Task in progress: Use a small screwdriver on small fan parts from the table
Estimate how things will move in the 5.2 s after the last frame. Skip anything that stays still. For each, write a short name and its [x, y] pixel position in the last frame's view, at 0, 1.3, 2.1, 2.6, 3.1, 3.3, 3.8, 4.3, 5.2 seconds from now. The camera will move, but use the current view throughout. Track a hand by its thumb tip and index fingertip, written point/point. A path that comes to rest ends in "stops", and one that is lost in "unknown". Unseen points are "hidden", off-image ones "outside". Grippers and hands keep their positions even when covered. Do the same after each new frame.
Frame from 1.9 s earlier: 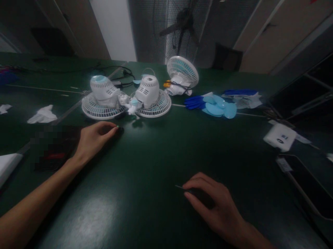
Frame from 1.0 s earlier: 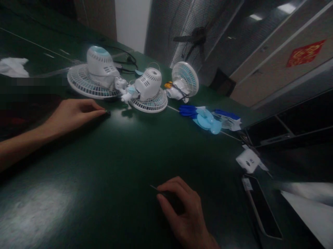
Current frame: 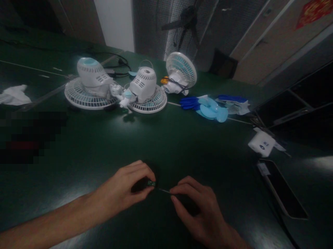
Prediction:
small black screwdriver: [178, 196] [180, 189] [180, 189] [180, 189] [180, 188] [180, 189] [180, 189] [178, 192] [172, 198]
small black plastic housing: [149, 184] [136, 150] [109, 121] [110, 122] [110, 121] [110, 121] [110, 120] [148, 178] [150, 191]
tiny green circuit board: [151, 183] hidden hidden hidden [111, 119] [111, 119] [127, 143] [150, 177] [152, 190]
left hand: [152, 188]/[154, 187] [132, 151]/[138, 149] [100, 124]/[98, 122] [109, 121]/[105, 118] [107, 123]/[107, 120] [107, 122]/[106, 118] [108, 121]/[108, 117] [149, 181]/[155, 179] [154, 196]/[158, 193]
right hand: [176, 198]/[170, 196] [178, 193]/[173, 187] [177, 192]/[173, 188] [177, 193]/[172, 188] [176, 192]/[173, 188] [176, 193]/[172, 188] [177, 192]/[173, 189] [176, 194]/[171, 191] [170, 201]/[164, 197]

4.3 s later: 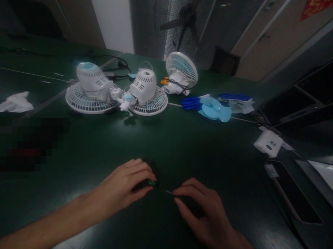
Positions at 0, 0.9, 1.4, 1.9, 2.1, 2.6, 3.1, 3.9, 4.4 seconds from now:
small black screwdriver: [182, 198] [176, 204] [179, 206] [175, 208] [174, 206] [180, 197] [181, 195] stops
small black plastic housing: [150, 183] [153, 197] [154, 197] [153, 198] [153, 198] [153, 193] [106, 121] [100, 120] hidden
tiny green circuit board: [152, 183] [154, 196] [156, 197] [155, 197] [155, 196] hidden hidden hidden hidden
left hand: [151, 187]/[158, 185] [157, 203]/[161, 200] [156, 204]/[163, 197] [156, 203]/[161, 201] [155, 204]/[161, 201] [149, 201]/[160, 198] [104, 125]/[107, 120] [98, 125]/[100, 118] [89, 118]/[92, 118]
right hand: [179, 200]/[174, 197] [174, 208]/[167, 203] [179, 208]/[171, 206] [174, 207]/[166, 207] [174, 207]/[167, 203] [179, 199]/[173, 195] stops

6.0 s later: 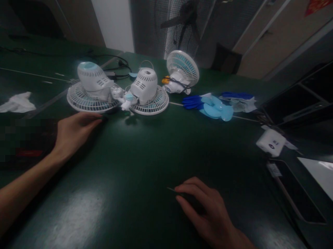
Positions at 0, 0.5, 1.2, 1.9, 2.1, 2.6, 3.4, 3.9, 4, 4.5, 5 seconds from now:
small black screwdriver: [183, 194] [183, 194] [181, 201] [181, 199] [184, 196] stops
small black plastic housing: [104, 118] [103, 117] [156, 186] [158, 194] [160, 193] [133, 141] [115, 127] [115, 127] [116, 128] [115, 126] [114, 126]
tiny green circuit board: hidden hidden [156, 187] [147, 188] [145, 189] [140, 190] [141, 187] [118, 126] hidden hidden hidden
left hand: [101, 122]/[99, 116] [101, 121]/[99, 116] [153, 191]/[166, 182] [156, 201]/[169, 188] [155, 205]/[170, 188] [130, 147]/[136, 140] [139, 191]/[142, 191] [117, 130]/[116, 127] [116, 128]/[114, 125] [115, 126]/[111, 124] [114, 124]/[110, 125]
right hand: [181, 198]/[175, 193] [181, 198]/[175, 193] [180, 202]/[174, 200] [179, 199]/[174, 195] [181, 198]/[177, 193] stops

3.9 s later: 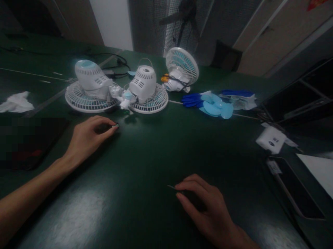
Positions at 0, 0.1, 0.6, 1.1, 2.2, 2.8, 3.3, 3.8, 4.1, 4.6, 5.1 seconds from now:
small black screwdriver: [184, 192] [184, 192] [184, 192] [183, 192] [183, 193] [181, 196] [180, 198] [183, 199] [181, 200] [175, 203] [188, 186]
small black plastic housing: [114, 127] [115, 127] [114, 125] [113, 125] [113, 126] [155, 186] [155, 188] [156, 190] [157, 191] [158, 191] [155, 189]
tiny green circuit board: [117, 124] hidden hidden hidden hidden [158, 187] [157, 188] [158, 190] [158, 191] [161, 191] [168, 180]
left hand: [116, 129]/[115, 126] [115, 127]/[113, 124] [114, 125]/[110, 123] [113, 123]/[109, 124] [112, 127]/[110, 125] [156, 192]/[159, 186] [156, 194]/[161, 187] [156, 197]/[167, 189] [156, 197]/[167, 189] [157, 201]/[169, 190] [155, 197]/[169, 175]
right hand: [181, 195]/[176, 191] [181, 196]/[176, 191] [180, 196]/[175, 191] [180, 196]/[175, 191] [181, 196]/[175, 192] [179, 198]/[172, 194] [179, 200]/[171, 198] [182, 200]/[175, 198] [181, 200]/[172, 199] [176, 204]/[168, 200] [184, 187]/[179, 183]

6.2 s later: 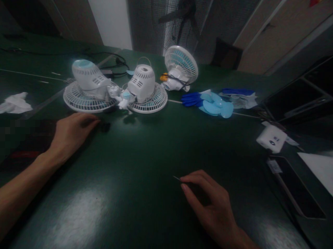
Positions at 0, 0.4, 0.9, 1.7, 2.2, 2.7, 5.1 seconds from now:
small black screwdriver: [189, 185] [189, 185] [189, 185] [188, 185] [188, 186] [180, 198] hidden
small black plastic housing: [105, 127] [105, 127] [105, 127] [105, 128] [123, 140] [155, 185] [115, 127]
tiny green circuit board: hidden hidden hidden hidden [125, 139] [156, 185] hidden
left hand: [98, 122]/[98, 120] [96, 123]/[95, 117] [97, 125]/[93, 115] [105, 127]/[101, 115] [125, 145]/[126, 130] [150, 189]/[162, 177] [115, 128]/[114, 124]
right hand: [186, 186]/[181, 182] [186, 187]/[181, 182] [186, 187]/[181, 183] [185, 187]/[181, 183] [185, 187]/[180, 183] [180, 197]/[172, 194] unknown

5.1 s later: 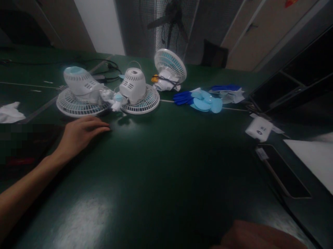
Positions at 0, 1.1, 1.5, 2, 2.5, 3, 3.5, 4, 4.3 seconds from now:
small black plastic housing: [109, 129] [107, 129] [135, 154] [150, 180] [153, 183] [112, 128] [95, 121] hidden hidden
left hand: [109, 129]/[108, 126] [105, 134]/[106, 129] [133, 157]/[137, 152] [151, 185]/[159, 177] [150, 192]/[157, 180] [109, 131]/[111, 127] [87, 129]/[88, 118] [86, 133]/[83, 132] [88, 128]/[85, 125]

